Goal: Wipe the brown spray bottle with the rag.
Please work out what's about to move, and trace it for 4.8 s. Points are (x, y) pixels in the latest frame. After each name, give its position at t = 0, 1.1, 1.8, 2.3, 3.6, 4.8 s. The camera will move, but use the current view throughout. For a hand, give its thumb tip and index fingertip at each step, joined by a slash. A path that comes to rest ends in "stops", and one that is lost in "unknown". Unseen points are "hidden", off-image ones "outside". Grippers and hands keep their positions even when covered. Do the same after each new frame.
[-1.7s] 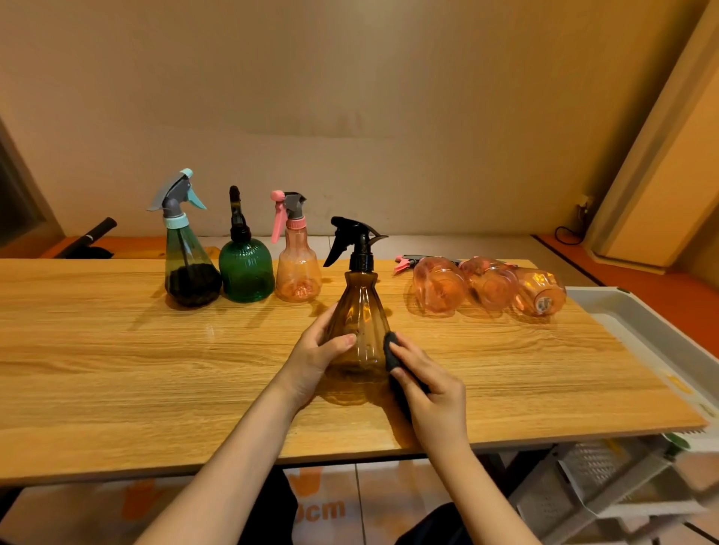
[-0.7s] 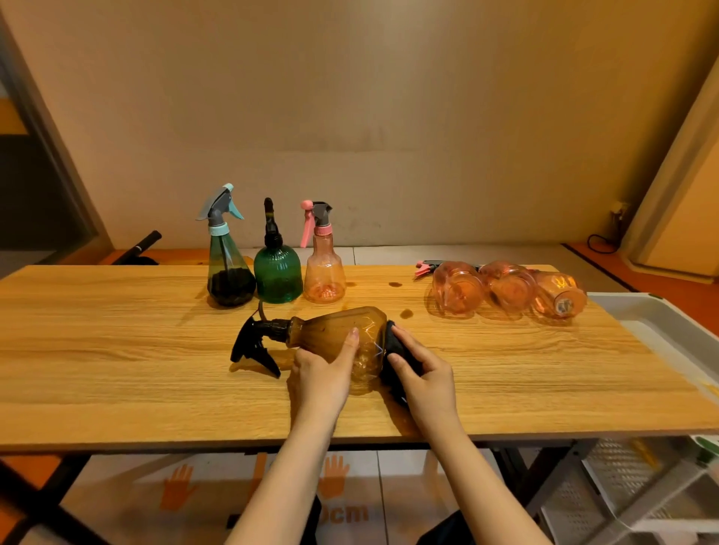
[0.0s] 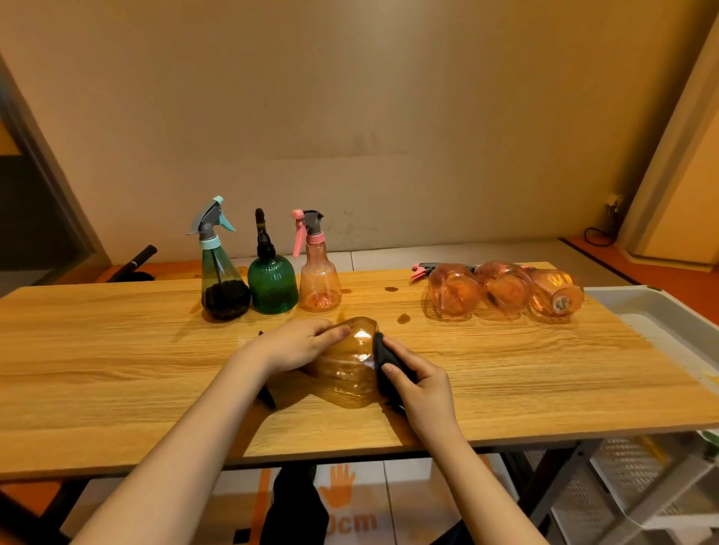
brown spray bottle: (334, 353) (334, 357) (338, 355) (336, 355) (333, 352) (344, 336)
dark rag: (386, 365) (383, 353) (385, 371) (387, 370) (403, 349) (405, 373)
left hand: (355, 325)/(341, 334) (353, 372)/(352, 329) (350, 372)/(348, 330) (348, 372)/(346, 327) (339, 353)/(324, 295) (366, 352)/(320, 305)
right hand: (380, 367)/(382, 336) (370, 353)/(376, 321) (381, 352)/(381, 334) (382, 346)/(381, 329) (398, 318)/(393, 301) (399, 349)/(394, 325)

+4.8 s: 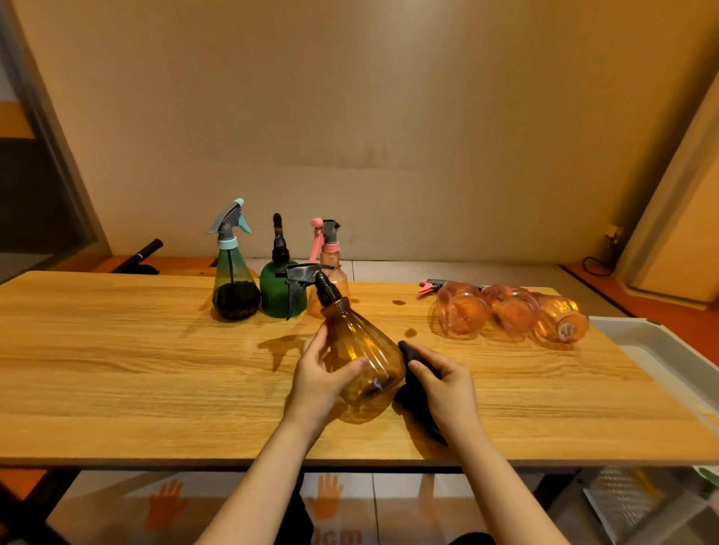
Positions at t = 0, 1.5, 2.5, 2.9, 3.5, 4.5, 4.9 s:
brown spray bottle: (356, 346) (374, 348) (387, 347) (385, 352) (381, 354) (379, 354) (372, 353)
dark rag: (413, 388) (416, 324) (447, 255) (438, 300) (428, 262) (435, 334) (410, 367)
left hand: (378, 363)/(334, 314) (381, 371)/(365, 316) (393, 366)/(381, 311) (390, 371)/(373, 313) (388, 371)/(380, 324) (383, 373)/(373, 315) (374, 368)/(363, 313)
right hand: (409, 363)/(406, 339) (423, 310)/(394, 281) (429, 280)/(398, 272) (429, 268)/(391, 245) (408, 286)/(377, 269) (442, 304)/(407, 279) (409, 346)/(389, 318)

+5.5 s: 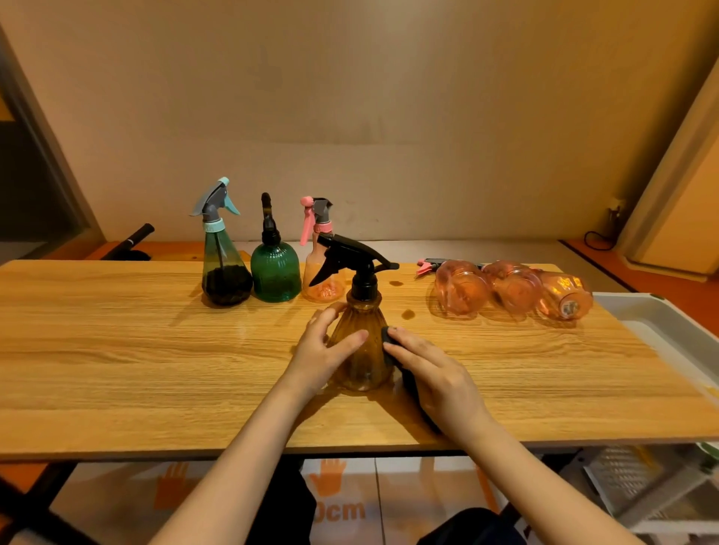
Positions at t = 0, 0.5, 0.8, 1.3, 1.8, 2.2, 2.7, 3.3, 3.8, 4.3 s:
brown spray bottle: (363, 335) (368, 335) (363, 344) (357, 343) (362, 350) (356, 346) (358, 346) (364, 350) (356, 348) (347, 349)
dark rag: (404, 372) (408, 351) (417, 344) (411, 349) (412, 283) (436, 302) (397, 276) (442, 249) (447, 312) (413, 323)
left hand: (372, 328)/(353, 298) (388, 321)/(374, 301) (372, 318)/(373, 306) (368, 323)/(364, 301) (385, 311)/(383, 309) (377, 307)/(379, 311) (385, 303)/(386, 307) (393, 309)/(396, 307) (379, 312)/(379, 316) (371, 313)/(371, 319)
right hand: (407, 360)/(384, 336) (411, 340)/(395, 308) (423, 332)/(408, 298) (415, 339)/(402, 301) (420, 273)/(392, 242) (442, 277)/(418, 251) (427, 282)/(393, 268) (408, 273)/(370, 252) (457, 297)/(427, 266) (426, 310)/(402, 282)

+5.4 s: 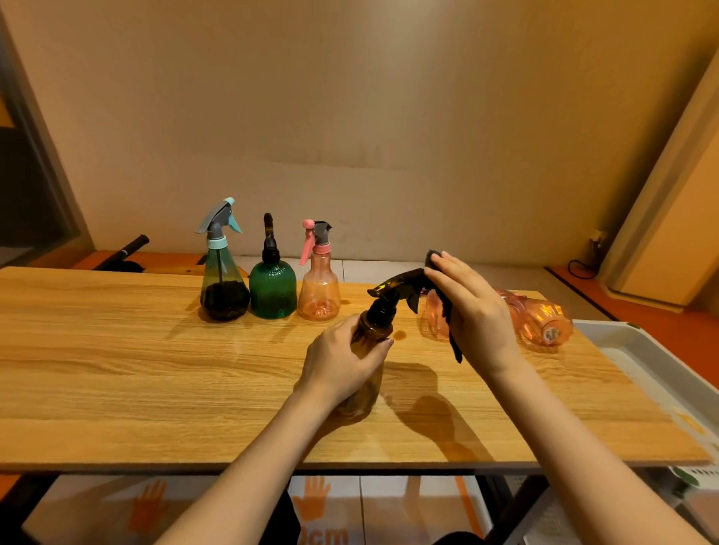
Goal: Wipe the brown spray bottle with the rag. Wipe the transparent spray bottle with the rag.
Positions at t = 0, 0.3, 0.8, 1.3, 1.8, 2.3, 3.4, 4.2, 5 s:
brown spray bottle: (366, 357) (364, 358) (351, 331) (356, 305) (364, 288) stops
dark rag: (446, 307) (426, 314) (400, 367) (418, 365) (415, 368) (428, 366) (473, 362) (489, 356) (437, 332)
transparent pink spray bottle: (435, 315) (435, 315) (435, 315) (435, 315) (435, 315) (435, 315) (454, 309) (429, 329) (403, 333)
left hand: (391, 337)/(378, 322) (384, 334)/(378, 323) (372, 312)/(333, 288) (373, 326)/(328, 281) (386, 350)/(362, 307) (393, 331)/(373, 295) (465, 285)/(423, 289) (439, 354)/(405, 308) (415, 354)/(393, 308)
right hand: (450, 294)/(434, 263) (439, 305)/(415, 272) (405, 375)/(393, 349) (420, 374)/(419, 340) (425, 376)/(415, 346) (439, 368)/(426, 341) (473, 360)/(477, 340) (493, 349)/(502, 326) (433, 328)/(433, 301)

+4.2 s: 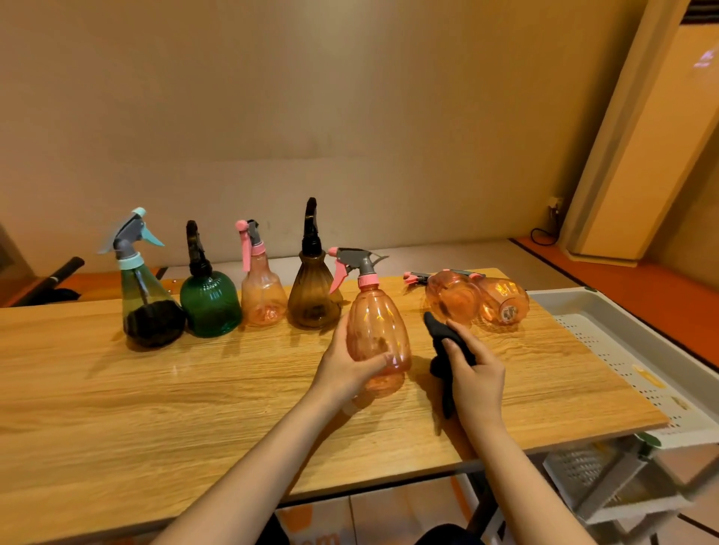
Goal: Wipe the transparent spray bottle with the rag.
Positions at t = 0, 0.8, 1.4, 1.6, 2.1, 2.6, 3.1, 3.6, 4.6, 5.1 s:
dark rag: (443, 349) (384, 332) (366, 345) (365, 364) (360, 369) (378, 317) (366, 371) (360, 375) (375, 342) (379, 343)
transparent pink spray bottle: (376, 329) (347, 340) (345, 337) (342, 336) (336, 335) (355, 351) (341, 338) (337, 334) (352, 352) (351, 351)
left hand: (391, 354)/(353, 307) (360, 362)/(336, 311) (349, 352)/(331, 306) (350, 348)/(329, 307) (343, 346)/(324, 307) (365, 368)/(348, 311) (343, 347)/(328, 307) (328, 341)/(329, 311) (371, 386)/(353, 321) (362, 376)/(349, 319)
right hand: (446, 342)/(453, 315) (380, 328)/(377, 298) (372, 361)/(363, 329) (375, 381)/(364, 347) (376, 387)/(357, 355) (379, 328)/(377, 302) (377, 386)/(363, 357) (377, 388)/(359, 361) (378, 354)/(376, 325) (384, 359)/(382, 325)

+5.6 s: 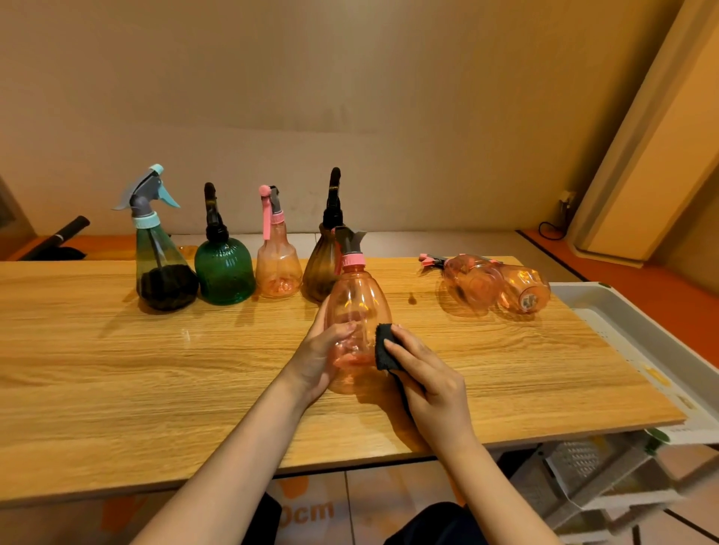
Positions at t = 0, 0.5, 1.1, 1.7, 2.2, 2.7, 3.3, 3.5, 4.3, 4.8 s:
dark rag: (386, 351) (393, 349) (390, 325) (401, 306) (393, 345) (381, 356) (390, 353) (384, 356) (399, 304) (394, 341)
transparent pink spray bottle: (357, 316) (361, 315) (367, 319) (377, 332) (367, 328) (357, 320) (367, 320) (366, 322) (372, 334) (365, 330)
left hand: (361, 331)/(358, 292) (369, 341)/(364, 304) (376, 340)/(361, 292) (382, 350)/(373, 300) (366, 330)/(367, 301) (347, 322)/(362, 306) (374, 333)/(367, 297) (379, 332)/(369, 296) (378, 345)/(378, 301) (366, 336)/(370, 298)
right hand: (401, 366)/(390, 332) (396, 361)/(397, 326) (394, 334)/(393, 303) (399, 314)/(402, 285) (392, 359)/(394, 322) (383, 369)/(382, 337) (393, 364)/(391, 333) (389, 367)/(384, 337) (399, 313)/(398, 281) (390, 352)/(394, 317)

